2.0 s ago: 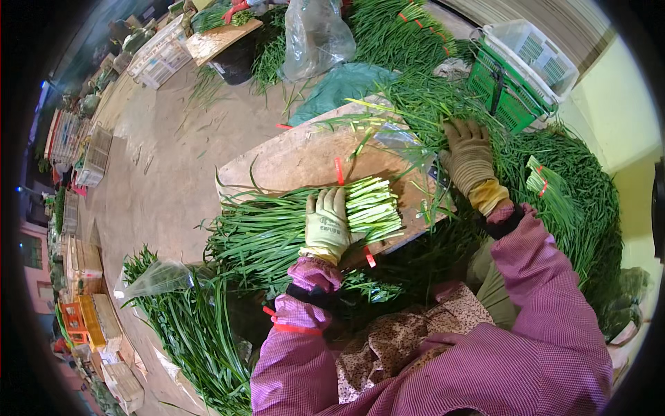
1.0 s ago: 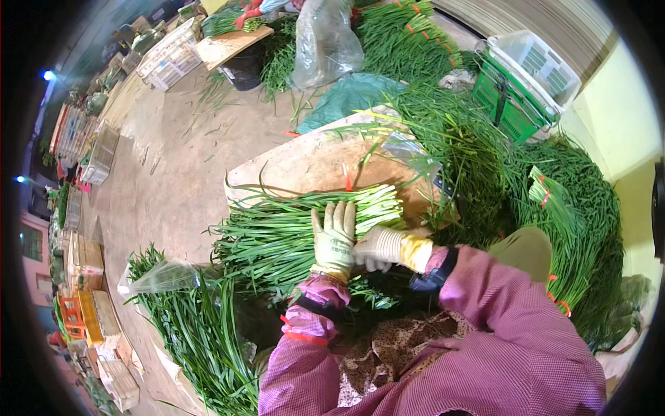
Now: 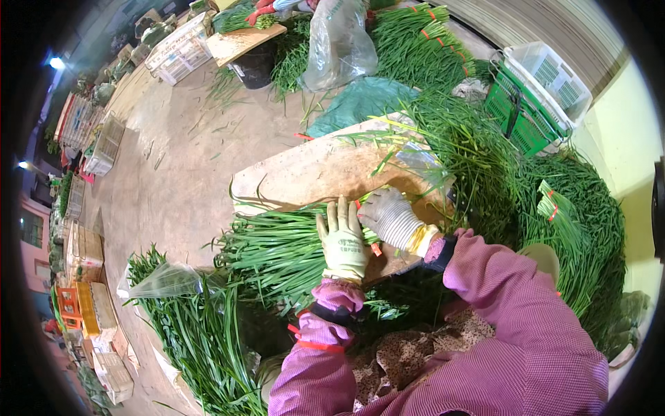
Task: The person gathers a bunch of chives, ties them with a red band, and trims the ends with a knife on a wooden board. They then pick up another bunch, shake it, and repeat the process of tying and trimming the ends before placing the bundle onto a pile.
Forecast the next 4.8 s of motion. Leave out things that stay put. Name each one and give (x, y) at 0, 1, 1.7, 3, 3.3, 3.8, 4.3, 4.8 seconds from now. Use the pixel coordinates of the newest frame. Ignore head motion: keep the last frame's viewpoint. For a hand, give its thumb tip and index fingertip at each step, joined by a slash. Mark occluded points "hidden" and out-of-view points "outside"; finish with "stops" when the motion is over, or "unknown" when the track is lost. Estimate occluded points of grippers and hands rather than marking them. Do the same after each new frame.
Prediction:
bunch of green chives: (310, 241) (306, 239) (303, 239) (311, 248) (310, 248) (295, 247) (297, 247) (298, 240)
red tie band: (359, 206) (365, 229) (353, 210) (367, 244) (369, 249) (366, 248) (374, 245) (373, 240)
left hand: (370, 238)/(352, 199) (376, 236)/(351, 198) (366, 236)/(360, 226) (361, 224)/(359, 232) (361, 222)/(360, 228) (361, 224)/(363, 222) (363, 219)/(362, 219) (373, 211)/(373, 204)
right hand: (364, 216)/(367, 213) (360, 204)/(363, 199) (356, 211)/(357, 207) (370, 214)/(371, 216) (371, 221)/(374, 222) (372, 222)/(376, 222) (370, 219)/(375, 220) (369, 233)/(375, 229)

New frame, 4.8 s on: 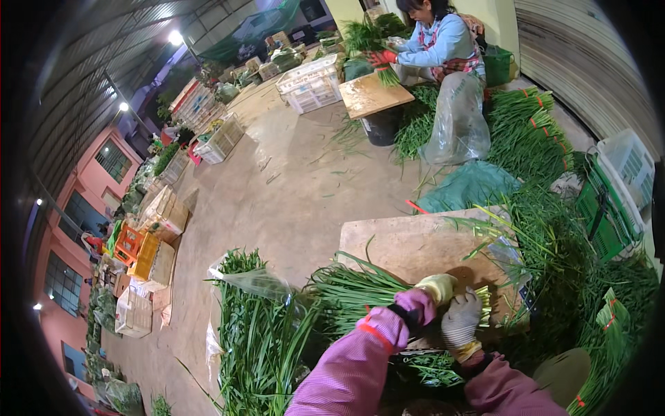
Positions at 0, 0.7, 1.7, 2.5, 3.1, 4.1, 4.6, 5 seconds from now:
bunch of green chives: (382, 293) (393, 308) (397, 295) (391, 296) (384, 303) (400, 306) (403, 300) (402, 300)
cleaver knife: (511, 264) (511, 264) (511, 264) (511, 264) (511, 264) (507, 261) (499, 300) (486, 307)
left hand: (453, 288)/(455, 282) (467, 301)/(464, 293) (471, 272)/(469, 265) (469, 291)/(474, 282) (447, 284)/(441, 283) (451, 316)/(470, 284) (462, 312)/(461, 270) (461, 310)/(458, 278)
right hand: (444, 305)/(449, 303) (484, 330)/(484, 320) (454, 279)/(457, 272) (476, 279)/(473, 275) (451, 296)/(452, 298) (509, 287)/(516, 272) (500, 343)/(506, 337) (489, 345)/(499, 333)

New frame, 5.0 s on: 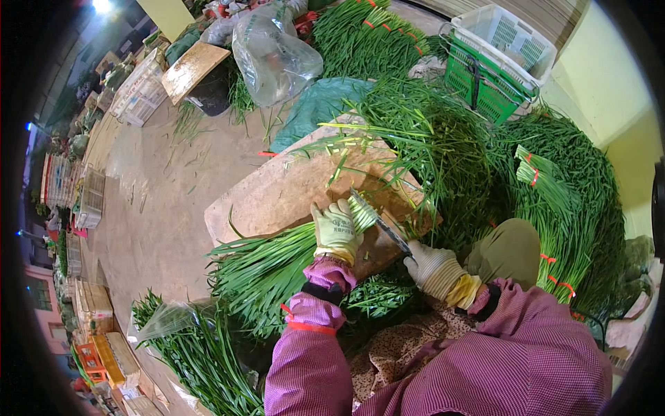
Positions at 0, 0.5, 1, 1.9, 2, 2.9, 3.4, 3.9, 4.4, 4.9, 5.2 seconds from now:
bunch of green chives: (296, 255) (298, 253) (296, 255) (286, 264) (285, 268) (288, 242) (293, 241) (280, 248) (294, 247) (340, 307) (368, 316)
red tie band: hidden hidden hidden (331, 236) (329, 238) (327, 220) (315, 221) (317, 224) (306, 208) (333, 261) (356, 275)
cleaver knife: (381, 223) (372, 215) (359, 202) (388, 167) (389, 170) (397, 169) (356, 186) (372, 224) (378, 186) stops
left hand: (361, 233)/(339, 204) (357, 227)/(343, 204) (360, 227)/(344, 204) (341, 267)/(313, 227) (339, 266)/(312, 230) (328, 247)/(312, 202) (309, 243)/(299, 205) (317, 250)/(299, 202) (308, 233)/(293, 196) (324, 306)/(318, 250) (343, 319)/(352, 278)
right hand: (408, 258)/(413, 241) (394, 244)/(397, 224) (375, 229)/(382, 227) (392, 192)/(401, 164) (362, 192)/(376, 177) (420, 189)/(417, 172) (378, 205)/(382, 200) (396, 226)/(401, 226) (368, 207)/(378, 171) (337, 231)/(337, 185) (406, 144)/(397, 117)

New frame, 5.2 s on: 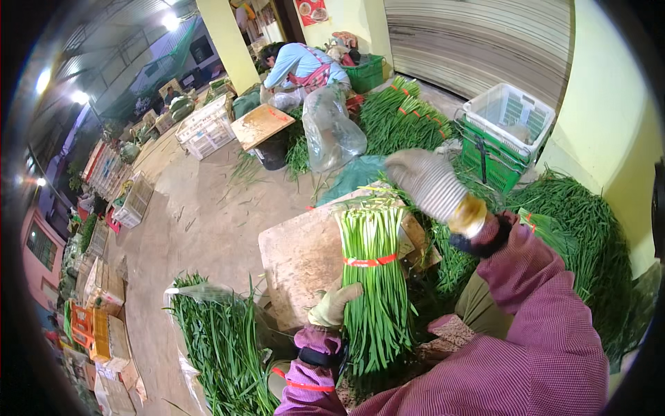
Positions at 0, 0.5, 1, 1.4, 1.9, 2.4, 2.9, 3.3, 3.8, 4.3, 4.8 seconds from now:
bunch of green chives: (374, 293) (377, 296) (377, 301) (380, 304) (385, 310) (382, 307) (374, 309) (365, 311) (372, 305) (346, 302) (352, 300)
red tie band: (370, 261) (366, 268) (369, 283) (372, 292) (378, 291) (375, 293) (364, 311) (359, 320) (362, 301) (305, 268) (327, 274)
left hand: (357, 285)/(367, 269) (371, 288)/(356, 262) (381, 298)/(357, 271) (383, 304)/(360, 280) (381, 308)/(367, 283) (381, 307)/(362, 284) (382, 316)/(349, 295) (380, 320)/(341, 304) (374, 312)/(351, 289) (307, 293)/(324, 280) (325, 295)/(339, 279)
right hand: (390, 170)/(391, 163) (369, 238)/(361, 212) (379, 254)/(378, 241) (440, 107)/(432, 81) (373, 268)/(365, 251) (425, 90)/(425, 87) (376, 290)/(392, 279) (382, 297)/(385, 289) (411, 144)/(411, 148) (377, 272)/(376, 226) (322, 225)/(318, 207)

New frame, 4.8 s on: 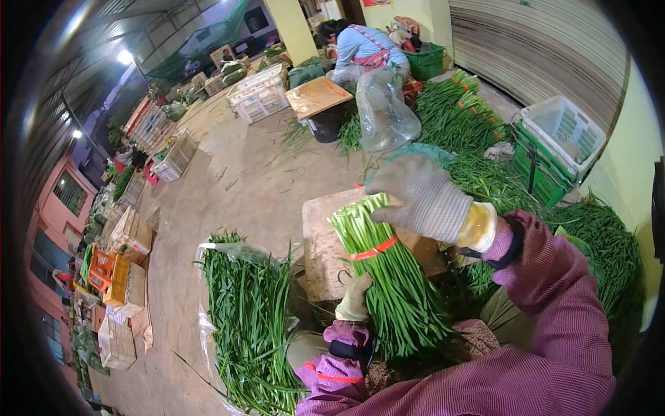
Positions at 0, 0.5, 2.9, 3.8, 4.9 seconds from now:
bunch of green chives: (393, 281) (405, 283) (364, 269) (351, 213) (392, 256)
red tie band: (374, 251) (399, 261) (309, 228) (341, 237) (434, 320)
left hand: (369, 271)/(384, 258) (385, 280)/(397, 264) (316, 251)/(330, 238) (357, 245)/(344, 201) (390, 281)/(403, 274)
right hand: (386, 200)/(385, 182) (408, 157)/(412, 155) (372, 236)/(396, 237) (441, 236)/(429, 270) (424, 291)/(418, 272)

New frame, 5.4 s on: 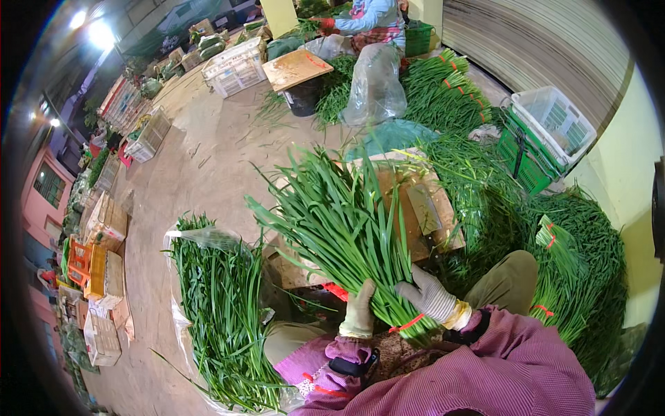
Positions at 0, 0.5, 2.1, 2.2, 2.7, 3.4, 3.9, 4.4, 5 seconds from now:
bunch of green chives: (353, 244) (353, 255) (356, 247) (356, 247) (358, 251) (361, 252) (360, 254) (357, 255) (353, 261)
left hand: (369, 279)/(376, 270) (365, 283)/(376, 276) (369, 287)/(375, 278) (370, 287)/(376, 277) (371, 289)/(377, 277) (374, 291)/(377, 279) (369, 290)/(377, 277) (371, 290)/(379, 279) (379, 292)/(374, 278)
right hand: (396, 284)/(397, 256) (416, 237)/(424, 214) (371, 221)/(382, 213) (370, 225)/(382, 216) (376, 236)/(379, 232) (386, 241)/(393, 234) (387, 236)/(392, 232) (375, 244)/(377, 237) (372, 273)/(384, 253)

